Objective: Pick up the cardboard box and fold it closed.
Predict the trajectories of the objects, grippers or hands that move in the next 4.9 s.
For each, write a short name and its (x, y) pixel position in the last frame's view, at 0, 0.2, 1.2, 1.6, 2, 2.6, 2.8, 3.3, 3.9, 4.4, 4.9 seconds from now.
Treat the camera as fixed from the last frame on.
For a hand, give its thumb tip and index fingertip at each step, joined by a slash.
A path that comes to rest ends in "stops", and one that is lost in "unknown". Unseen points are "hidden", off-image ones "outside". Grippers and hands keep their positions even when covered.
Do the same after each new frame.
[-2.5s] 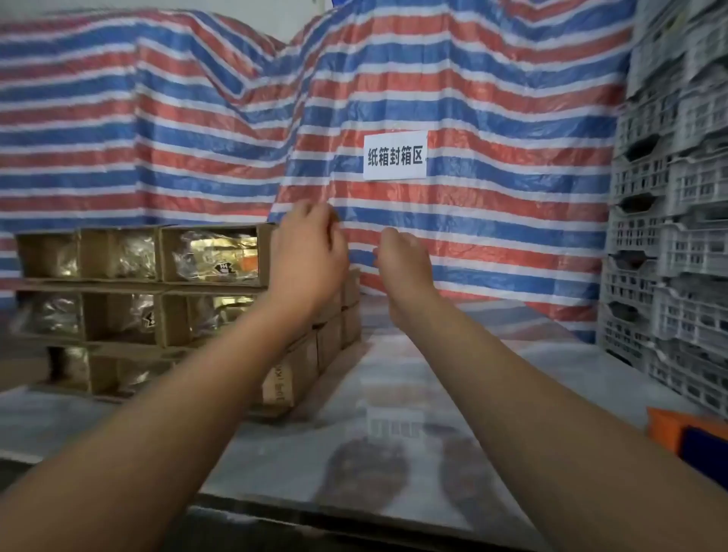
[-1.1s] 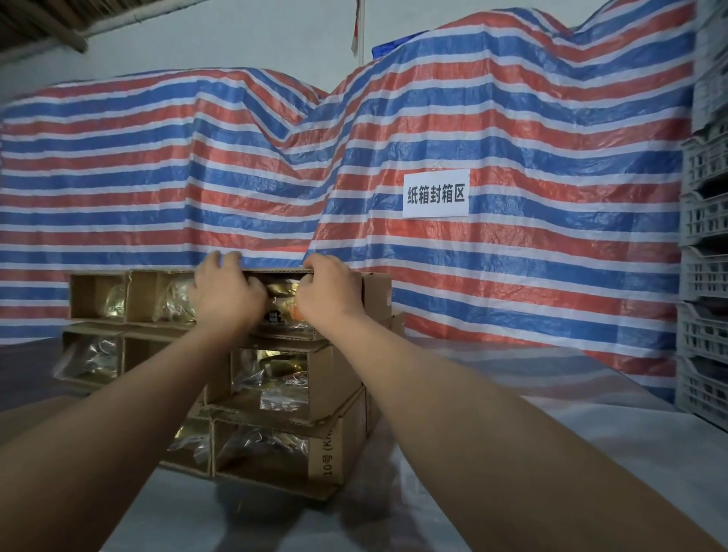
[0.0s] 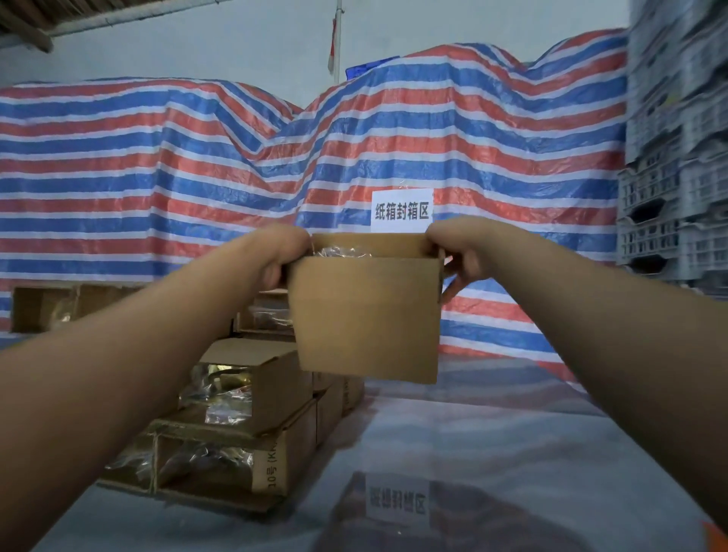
brown cardboard box: (366, 311) (430, 331) (476, 483) (476, 480) (476, 478) (475, 479) (477, 478) (476, 481) stops
left hand: (318, 251)/(325, 254) (378, 265)/(383, 267) (445, 415)/(446, 422) (452, 383)/(445, 396) (382, 359)/(400, 381) (396, 398)/(410, 389) (385, 385)/(407, 385) (407, 385)/(421, 384) (417, 396)/(424, 406) (424, 417)/(434, 398) (420, 375)/(441, 401)
right hand: (439, 257)/(422, 258) (501, 279)/(486, 285) (468, 430)/(457, 424) (462, 416)/(459, 423) (542, 368)/(531, 387) (559, 423)/(538, 396) (567, 404)/(539, 389) (562, 409)/(532, 392) (558, 407)/(529, 393) (545, 419)/(530, 391) (548, 422)/(528, 394)

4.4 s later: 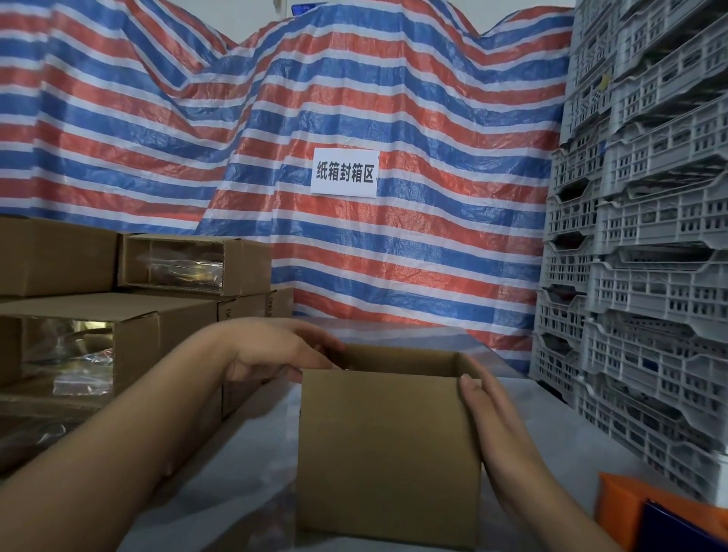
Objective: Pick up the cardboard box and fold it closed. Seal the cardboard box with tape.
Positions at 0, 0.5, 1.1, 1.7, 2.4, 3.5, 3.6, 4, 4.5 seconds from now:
brown cardboard box: (389, 447) (392, 449) (393, 445) (391, 448) (392, 455) (392, 467) stops
orange and blue tape dispenser: (664, 516) (664, 516) (664, 516) (664, 516) (664, 516) (664, 516) (664, 516) (664, 516) outside
left hand: (334, 379)/(351, 358) (331, 331)/(357, 360) (341, 365)/(353, 357) (322, 341)/(350, 354) (335, 393)/(336, 362) (393, 382)/(395, 355) (429, 419)/(422, 370) (424, 432)/(418, 385) (421, 429)/(414, 385)
right hand: (463, 377)/(453, 349) (466, 380)/(452, 353) (497, 361)/(457, 355) (486, 364)/(436, 394) (446, 399)/(444, 379) (442, 394)/(441, 397) (446, 393)/(440, 393) (504, 351)/(507, 373) (628, 509)/(722, 550)

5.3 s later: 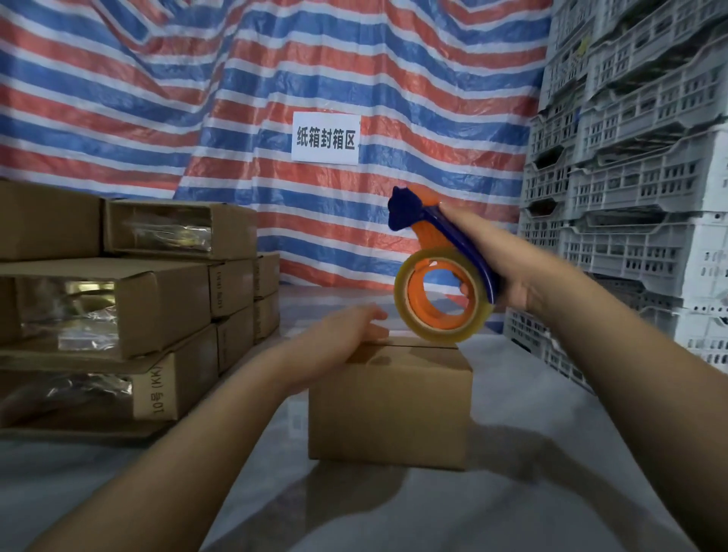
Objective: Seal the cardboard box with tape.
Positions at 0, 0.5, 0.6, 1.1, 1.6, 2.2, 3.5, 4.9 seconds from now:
orange and blue tape dispenser: (444, 271) (408, 294) (408, 292) (410, 296) (425, 301) (402, 313) (402, 315) (571, 360)
left hand: (379, 300)/(395, 317) (338, 241)/(366, 282) (354, 251)/(369, 283) (350, 296)/(353, 292) (318, 319)/(322, 312) (287, 342)/(286, 346) (338, 329)/(324, 358) (492, 388)/(463, 341)
right hand: (435, 204)/(429, 253) (396, 235)/(402, 282) (400, 235)/(409, 285) (385, 248)/(401, 286) (393, 263)/(395, 281) (351, 287)/(376, 303) (352, 293)/(380, 306) (495, 324)/(511, 349)

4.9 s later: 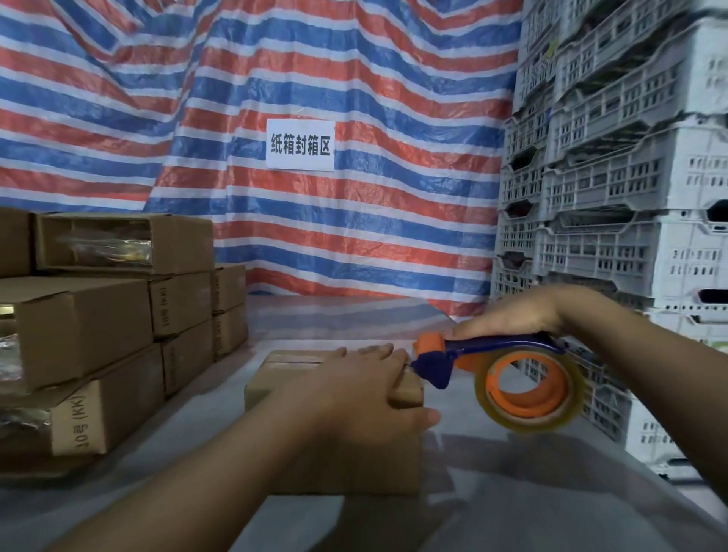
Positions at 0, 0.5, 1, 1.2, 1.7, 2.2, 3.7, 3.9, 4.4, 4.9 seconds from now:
brown cardboard box: (334, 423) (334, 423) (335, 428) (330, 428) (331, 423) (331, 423) (331, 427) (330, 425) (327, 422) (327, 390)
orange and blue tape dispenser: (510, 376) (563, 351) (528, 355) (538, 365) (518, 433) (541, 448) stops
left hand: (437, 407)/(414, 354) (432, 396)/(419, 331) (435, 398)/(430, 356) (431, 398)/(426, 345) (430, 396)/(427, 350) (431, 396)/(428, 351) (408, 353)/(385, 283) (256, 301)/(253, 288) (268, 385)/(269, 368) (264, 345)/(266, 368)
right hand: (444, 336)/(470, 359) (490, 312)/(524, 341) (466, 372)/(494, 338) (481, 355)/(525, 348) (472, 416)/(522, 425) (437, 349)/(432, 377) (434, 373)/(400, 403) (455, 335)/(439, 340) (401, 372)/(387, 388) (386, 340)/(392, 376)

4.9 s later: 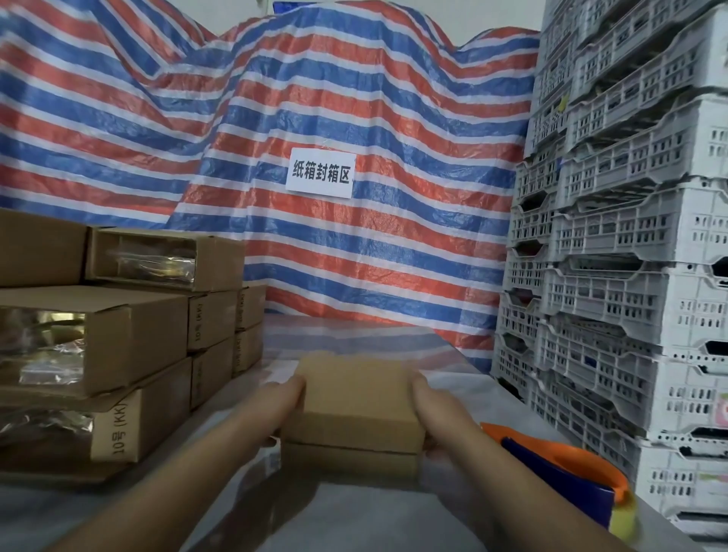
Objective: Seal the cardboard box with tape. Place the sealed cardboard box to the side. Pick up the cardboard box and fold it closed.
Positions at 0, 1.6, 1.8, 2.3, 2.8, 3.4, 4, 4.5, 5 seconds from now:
brown cardboard box: (354, 415) (318, 344) (315, 342) (305, 342) stops
brown cardboard box: (164, 259) (164, 259) (164, 259) (164, 259) (164, 259) (164, 259) (164, 266) (170, 250) (250, 241)
left hand: (296, 367)/(293, 389) (290, 322)/(290, 331) (289, 321)/(285, 339) (267, 341)/(265, 367) (227, 303)/(228, 347) (80, 130)/(46, 175) (121, 260)/(145, 218) (126, 218)/(140, 214) (206, 171)/(191, 177)
right hand: (411, 370)/(413, 406) (340, 322)/(345, 335) (337, 326)/(342, 341) (327, 329)/(333, 341) (320, 329)/(323, 358) (166, 199)/(199, 180) (187, 248)/(195, 233) (212, 224)/(201, 227) (311, 190)/(301, 199)

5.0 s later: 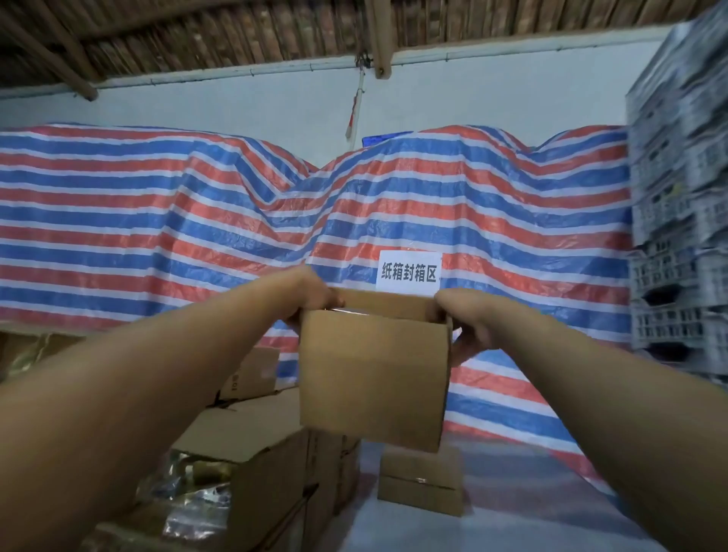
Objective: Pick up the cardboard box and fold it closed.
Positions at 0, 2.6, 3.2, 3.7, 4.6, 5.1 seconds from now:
brown cardboard box: (374, 370) outside outside outside outside outside
left hand: (339, 304)/(324, 309) (529, 534)/(519, 539) (436, 518)/(443, 500) (426, 512)/(429, 488) (430, 516)/(473, 537) unknown
right hand: (439, 318)/(429, 328) outside (611, 546)/(595, 536) (604, 549)/(594, 514) outside/(566, 541) (636, 551)/(613, 523)

